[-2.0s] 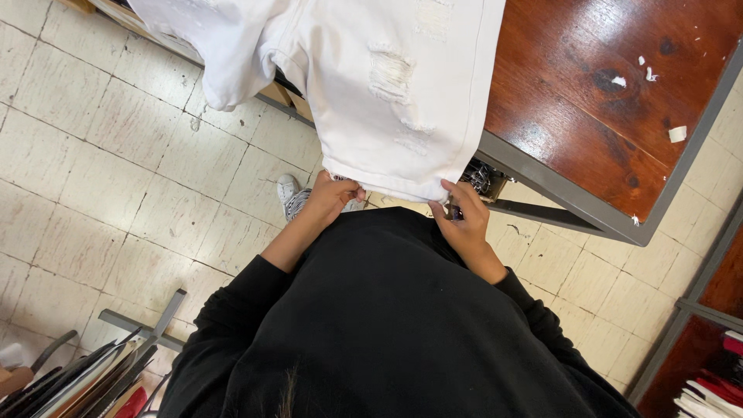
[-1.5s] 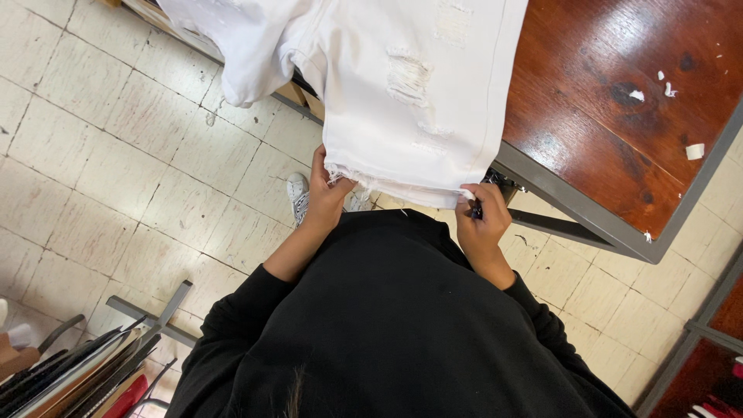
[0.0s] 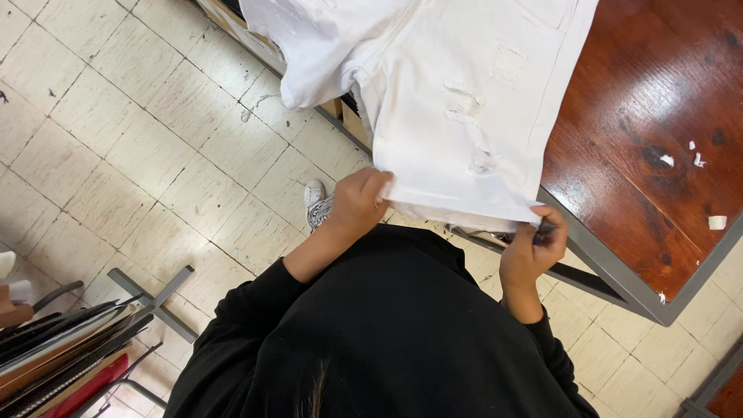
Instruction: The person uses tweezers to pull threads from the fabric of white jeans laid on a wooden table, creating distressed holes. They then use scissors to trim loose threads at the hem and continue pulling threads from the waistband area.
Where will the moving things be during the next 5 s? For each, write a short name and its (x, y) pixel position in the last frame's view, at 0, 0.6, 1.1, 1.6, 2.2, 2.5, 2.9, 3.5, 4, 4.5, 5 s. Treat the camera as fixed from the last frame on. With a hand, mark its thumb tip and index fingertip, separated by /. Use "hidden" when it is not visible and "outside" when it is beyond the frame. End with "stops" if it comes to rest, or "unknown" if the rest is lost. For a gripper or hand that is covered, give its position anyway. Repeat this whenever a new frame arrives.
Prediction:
white distressed denim shorts: (430, 70) (450, 46) (434, 54) (450, 49) (448, 52) (447, 51) (448, 53) (437, 87) (431, 83) (431, 78) (434, 75)
blue-handled thread snips: (543, 235) (620, 221) (610, 206) (463, 170) (490, 149) (483, 152) (479, 149) (380, 215) (342, 233) (308, 236) (307, 226)
left hand: (389, 184)/(391, 177) (329, 118)/(324, 107) (285, 107)/(278, 94) (428, 170)/(444, 166) (324, 138)/(342, 129) (329, 140)/(333, 137) (338, 157)/(343, 159) (312, 205)/(309, 209) (273, 215)/(275, 213) (262, 221)/(264, 221) (272, 218)/(274, 222)
right hand: (529, 217)/(537, 211) (590, 192)/(595, 201) (567, 192)/(583, 194) (427, 153)/(466, 126) (479, 136)/(470, 134) (460, 128)/(463, 156) (457, 130)/(464, 162) (376, 212)/(367, 207) (319, 218)/(317, 231) (286, 220)/(292, 235) (289, 213)/(296, 227)

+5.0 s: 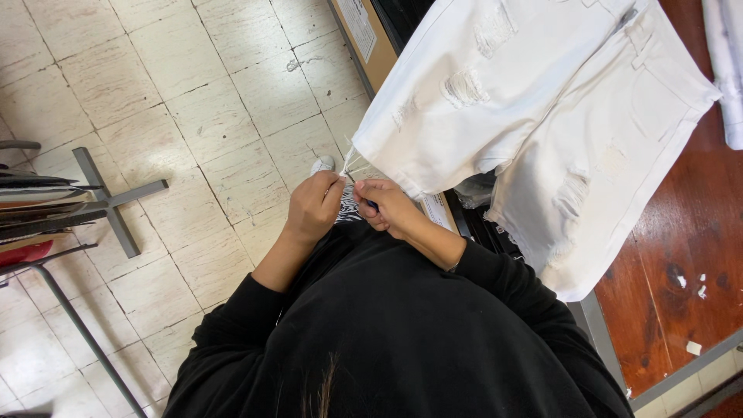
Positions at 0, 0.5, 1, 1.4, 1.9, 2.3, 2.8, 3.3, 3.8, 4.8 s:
white distressed denim shorts: (540, 122) (550, 120) (550, 120) (557, 109) (525, 156) (511, 131) (587, 76) (620, 103) outside (556, 65)
blue-handled thread snips: (366, 200) (366, 187) (601, 196) (627, 203) (617, 92) outside outside outside outside (638, 71)
left hand: (341, 178)/(341, 182) (339, 174)/(340, 180) (379, 92)/(374, 52) (488, 1)/(478, 1) (505, 200)/(526, 191) (423, 15)/outside outside outside outside (589, 53)/(595, 44)
right hand: (355, 180)/(355, 196) (362, 173)/(359, 196) (588, 189)/(568, 202) (610, 189)/(600, 189) (564, 99)/(577, 94) outside outside outside outside (637, 74)/(635, 76)

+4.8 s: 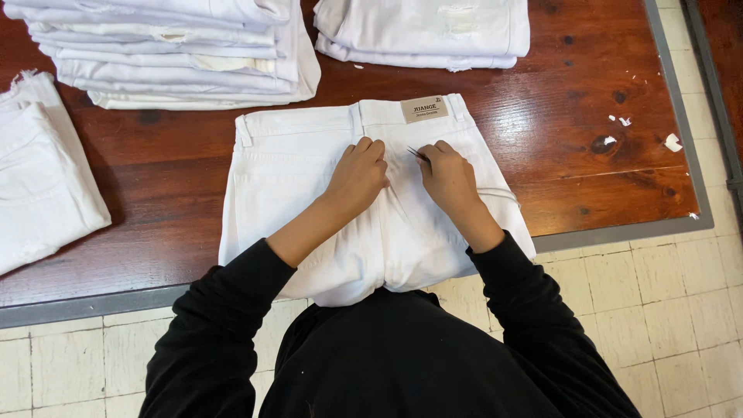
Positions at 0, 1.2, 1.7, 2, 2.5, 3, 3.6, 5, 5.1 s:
white distressed denim shorts: (383, 203) (393, 204) (398, 203) stops
blue-handled thread snips: (419, 156) (402, 181) (435, 166) (456, 156) (400, 212) (378, 228) (379, 238) stops
left hand: (386, 179)/(380, 173) (281, 221)/(244, 209) (267, 220)/(261, 235) (369, 251)/(361, 246) (352, 243)/(353, 255) (359, 250)/(359, 256) (355, 257)/(356, 260) stops
right hand: (422, 159)/(421, 156) (418, 184)/(412, 181) (432, 172)/(436, 174) (443, 156)/(441, 171) (404, 222)/(395, 209) (383, 234)/(378, 220) (384, 243)/(381, 230) stops

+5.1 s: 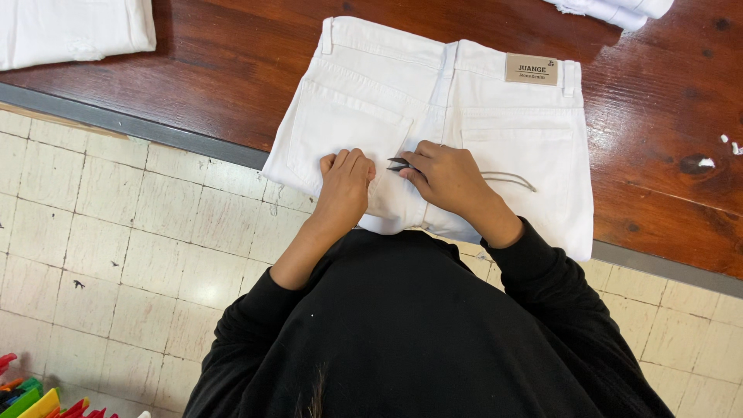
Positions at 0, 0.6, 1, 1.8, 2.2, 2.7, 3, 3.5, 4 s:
white distressed denim shorts: (439, 135) (439, 135) (439, 135) (439, 135) (439, 135) (439, 135) (436, 137) (468, 124) (471, 132)
blue-handled thread snips: (399, 165) (384, 174) (384, 173) (386, 191) (390, 205) (404, 201) (439, 193) (427, 154) (408, 165)
left hand: (366, 171)/(369, 178) (368, 171)/(371, 177) (367, 170)/(369, 176) (232, 226)/(196, 190) (280, 151)/(287, 137) (329, 97)/(311, 61) (337, 41)/(328, 15) (406, 125)/(398, 98) (383, 136)/(377, 126)
right hand: (404, 170)/(405, 159) (389, 177)/(390, 172) (390, 176)/(392, 173) (393, 192)/(377, 182) (381, 200)/(400, 197) (389, 195)/(409, 200) (430, 192)/(441, 199) (398, 135)/(402, 129) (394, 139)/(397, 142)

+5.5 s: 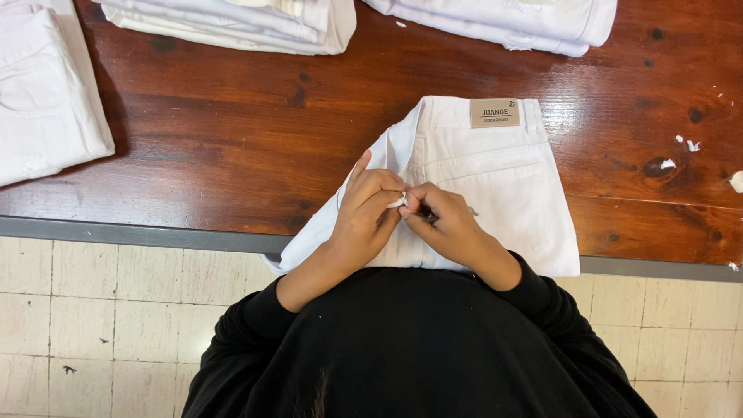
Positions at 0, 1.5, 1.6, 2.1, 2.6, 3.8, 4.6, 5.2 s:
white distressed denim shorts: (447, 180) (448, 182) (448, 182) (448, 182) (449, 182) (421, 185) (436, 197) (435, 192)
blue-handled thread snips: (427, 214) (416, 204) (416, 205) (418, 206) (421, 207) (449, 156) (466, 189) (478, 217)
left hand: (409, 202)/(401, 202) (400, 195)/(398, 199) (400, 196)/(400, 202) (402, 199)/(402, 204) (403, 199)/(401, 206) (407, 108)/(420, 107) (435, 180)/(446, 183) (457, 182)/(458, 181)
right hand: (405, 214)/(413, 210) (407, 204)/(404, 197) (407, 202)/(404, 198) (416, 199)/(406, 208) (420, 201)/(410, 211) (439, 155)/(437, 150) (453, 172)/(451, 177) (460, 177)/(462, 173)

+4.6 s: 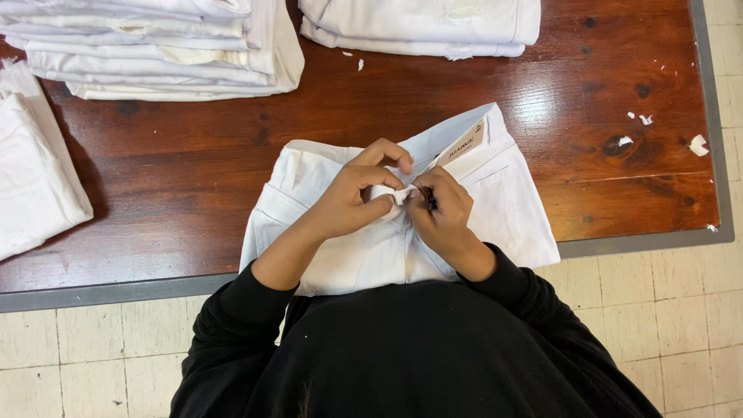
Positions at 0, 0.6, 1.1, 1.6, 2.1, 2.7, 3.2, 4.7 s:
blue-handled thread snips: (428, 199) (439, 224) (430, 209) (434, 215) (448, 189) (446, 192) (442, 188) (435, 188)
left hand: (394, 196)/(405, 196) (415, 194)/(416, 193) (416, 198)/(417, 194) (411, 190)/(413, 187) (409, 189)/(410, 189) stops
right hand: (413, 184)/(413, 189) (416, 189)/(418, 185) (417, 194)/(426, 197) (406, 198)/(416, 199) (410, 181)/(415, 179) (414, 178)/(415, 176) (419, 176)/(422, 183) (423, 189)/(418, 187)

